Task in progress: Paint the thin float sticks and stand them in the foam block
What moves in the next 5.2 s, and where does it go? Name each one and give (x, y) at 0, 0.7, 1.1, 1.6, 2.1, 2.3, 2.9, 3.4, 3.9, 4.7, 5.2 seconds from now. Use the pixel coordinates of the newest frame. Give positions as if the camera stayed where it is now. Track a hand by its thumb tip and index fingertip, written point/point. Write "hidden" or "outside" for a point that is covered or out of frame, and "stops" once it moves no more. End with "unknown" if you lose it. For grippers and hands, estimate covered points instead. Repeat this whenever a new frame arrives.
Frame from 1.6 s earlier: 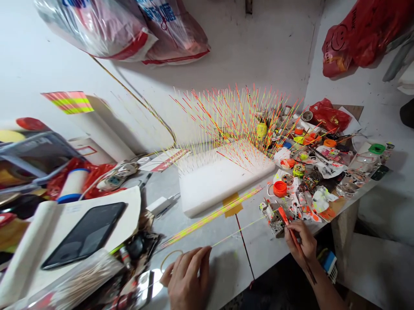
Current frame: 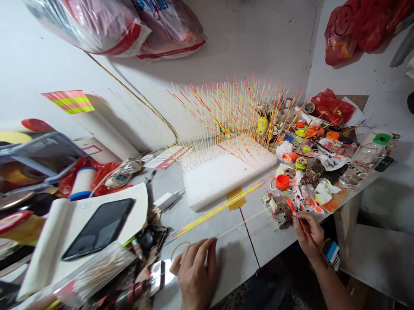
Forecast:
red-handled paintbrush with orange tip: (307, 231) (297, 179) (297, 179) (300, 189) (331, 232) (300, 242) (286, 241) (286, 241) (285, 240) (277, 249) (276, 246)
right hand: (295, 220)/(295, 220) (286, 176)/(287, 177) (286, 176)/(287, 178) (291, 186)/(285, 187) (312, 216)/(310, 213) (294, 235)/(289, 234) (280, 229)/(278, 229) (281, 230)/(278, 230) (279, 228)/(277, 227) (272, 238)/(269, 239) (271, 236)/(267, 235)

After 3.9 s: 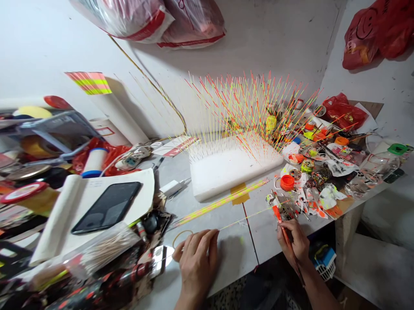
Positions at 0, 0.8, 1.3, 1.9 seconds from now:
red-handled paintbrush with orange tip: (287, 240) (278, 248) stops
right hand: (282, 228)/(280, 226) (275, 237)/(271, 237) (272, 234)/(269, 233) (273, 238)/(269, 239)

